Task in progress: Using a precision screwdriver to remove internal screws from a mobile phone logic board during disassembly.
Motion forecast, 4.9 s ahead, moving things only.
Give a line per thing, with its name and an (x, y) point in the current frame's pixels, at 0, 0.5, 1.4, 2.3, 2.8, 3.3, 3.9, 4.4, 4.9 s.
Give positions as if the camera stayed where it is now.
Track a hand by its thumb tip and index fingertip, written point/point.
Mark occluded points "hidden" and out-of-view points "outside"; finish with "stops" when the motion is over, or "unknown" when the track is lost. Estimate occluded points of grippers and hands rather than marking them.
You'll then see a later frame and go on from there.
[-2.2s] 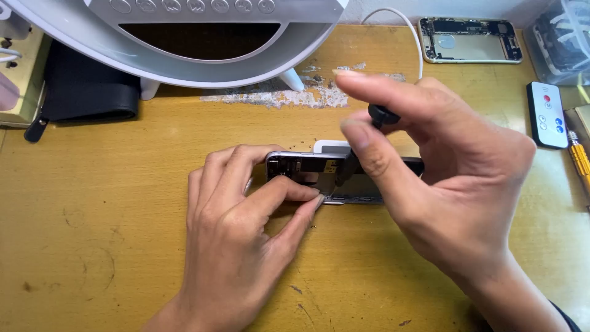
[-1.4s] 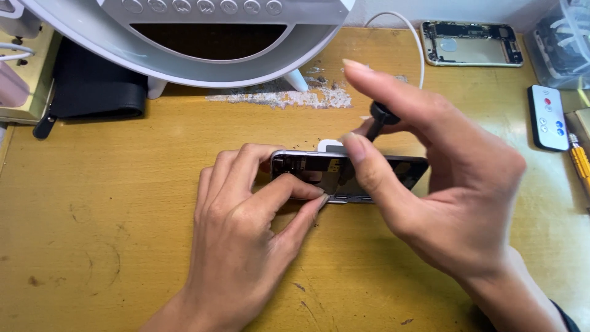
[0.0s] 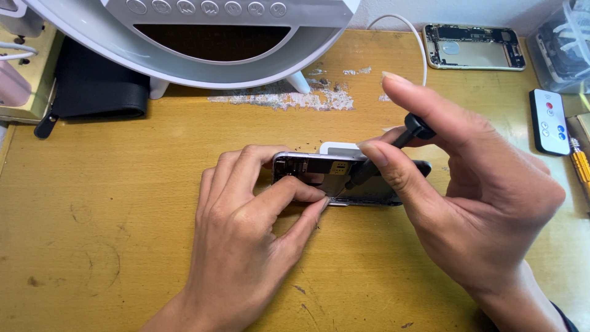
black precision screwdriver: (383, 155) (357, 153) (365, 152) (390, 153) (382, 166) (379, 170) (377, 174) (379, 175) (392, 172)
right hand: (368, 142)/(406, 85) (344, 122)/(353, 76) (354, 125)/(366, 83) (376, 136)/(422, 72) (363, 148)/(407, 100) (360, 152)/(397, 112) (358, 153)/(391, 119) (361, 152)/(394, 119) (372, 148)/(426, 104)

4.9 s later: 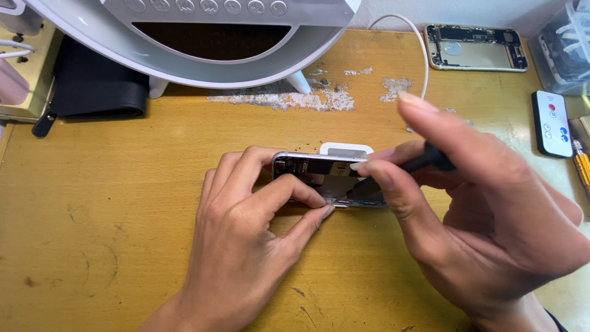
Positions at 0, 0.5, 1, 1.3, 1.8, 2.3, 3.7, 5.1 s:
black precision screwdriver: (392, 173) (396, 176) (399, 174) (399, 174) (412, 170) (399, 167) (395, 163) (391, 165)
right hand: (372, 149)/(427, 105) (373, 158)/(436, 102) (375, 158)/(441, 100) (376, 157)/(440, 101) (392, 155)/(452, 95) (379, 144)/(413, 106) (379, 141)/(404, 95) (385, 144)/(423, 97)

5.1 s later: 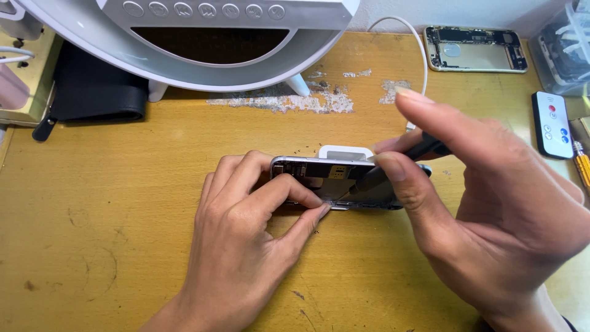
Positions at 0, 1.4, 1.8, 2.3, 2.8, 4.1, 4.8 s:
black precision screwdriver: (389, 167) outside (555, 63) (554, 68) (579, 107) (430, 204) (432, 199)
left hand: (324, 207)/(313, 207) (334, 205)/(323, 218) (339, 204)/(325, 218) (338, 203)/(324, 218) (345, 215)/(326, 217) (352, 221)/(330, 227) (359, 225)/(329, 228)
right hand: (382, 146)/(420, 99) outside (564, 49)/outside (565, 51)/outside outside (393, 209)/(497, 152) (398, 193)/(502, 146)

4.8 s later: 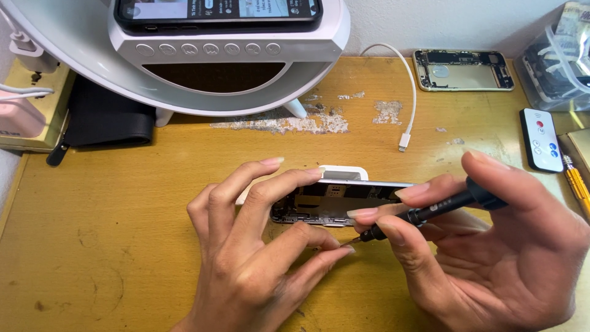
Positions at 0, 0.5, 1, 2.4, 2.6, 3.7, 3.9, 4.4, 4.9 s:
black precision screwdriver: (424, 214) (432, 192) (414, 202) (405, 187) (399, 182) (418, 210) (420, 210) (418, 211) (429, 180)
left hand: (357, 240)/(328, 243) (354, 237)/(323, 245) (351, 235)/(322, 243) (346, 231)/(319, 240) (346, 231)/(319, 241) (356, 238)/(322, 248) stops
right hand: (392, 209)/(485, 164) (393, 190)/(481, 142) (374, 207)/(434, 163) (404, 172)/(432, 137) (409, 162)/(420, 129) (382, 218)/(462, 149) (380, 215)/(465, 151) (377, 219)/(462, 152) (393, 183)/(473, 119)

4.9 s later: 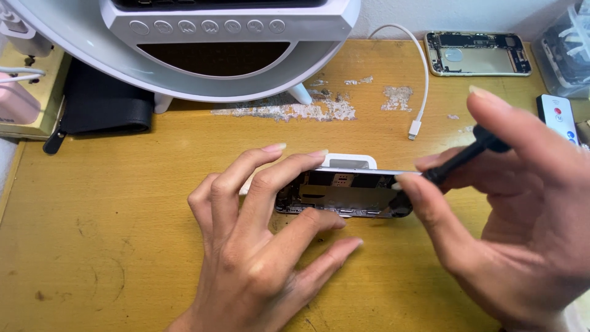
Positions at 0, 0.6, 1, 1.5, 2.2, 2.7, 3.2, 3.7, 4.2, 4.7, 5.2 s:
black precision screwdriver: (443, 170) (436, 171) (432, 175) (425, 180) (421, 187) (420, 192) (436, 177) (431, 164) (412, 200) (383, 225) (424, 203)
tiny screw: hidden hidden hidden hidden (318, 239) (318, 239) (318, 239) (318, 239) (318, 239) (318, 240) (330, 226)
left hand: (362, 230)/(331, 227) (341, 209)/(329, 220) (335, 205)/(327, 218) (325, 207)/(331, 211) (314, 197)/(328, 207) (315, 198)/(327, 205) (311, 200)/(324, 204) (311, 204)/(326, 203) (298, 197)/(327, 199) (297, 203)/(324, 196) (316, 235)/(325, 216)
right hand: (403, 174)/(495, 103) (401, 173)/(465, 116) (393, 169)/(453, 125) (392, 170)/(438, 128) (388, 174)/(439, 142) (393, 191)/(431, 147) (430, 162)/(468, 127) (417, 165)/(452, 108) (386, 195)/(413, 171) (352, 238)/(406, 175) (385, 206)/(491, 154)

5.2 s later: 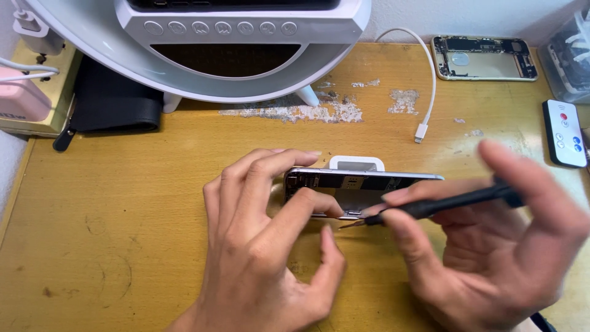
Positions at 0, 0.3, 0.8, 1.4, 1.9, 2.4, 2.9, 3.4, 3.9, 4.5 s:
black precision screwdriver: (433, 206) (456, 194) (445, 196) (427, 194) (416, 195) (412, 195) (409, 192) (402, 188) (364, 179) (366, 171)
left hand: (325, 236)/(334, 217) (348, 226)/(334, 221) (346, 221)/(334, 224) (318, 219)/(323, 198) (308, 212)/(320, 196) (301, 203)/(325, 180) (296, 203)/(326, 179) (295, 203)/(325, 179) (293, 200)/(325, 180) (290, 204)/(317, 189)
right hand: (394, 207)/(501, 158) (412, 192)/(521, 128) (402, 195)/(505, 133) (372, 197)/(474, 148) (365, 202)/(456, 156) (364, 200)/(452, 154) (363, 196)/(447, 147) (362, 187)/(436, 138) (374, 141)/(379, 99) (353, 141)/(369, 100)

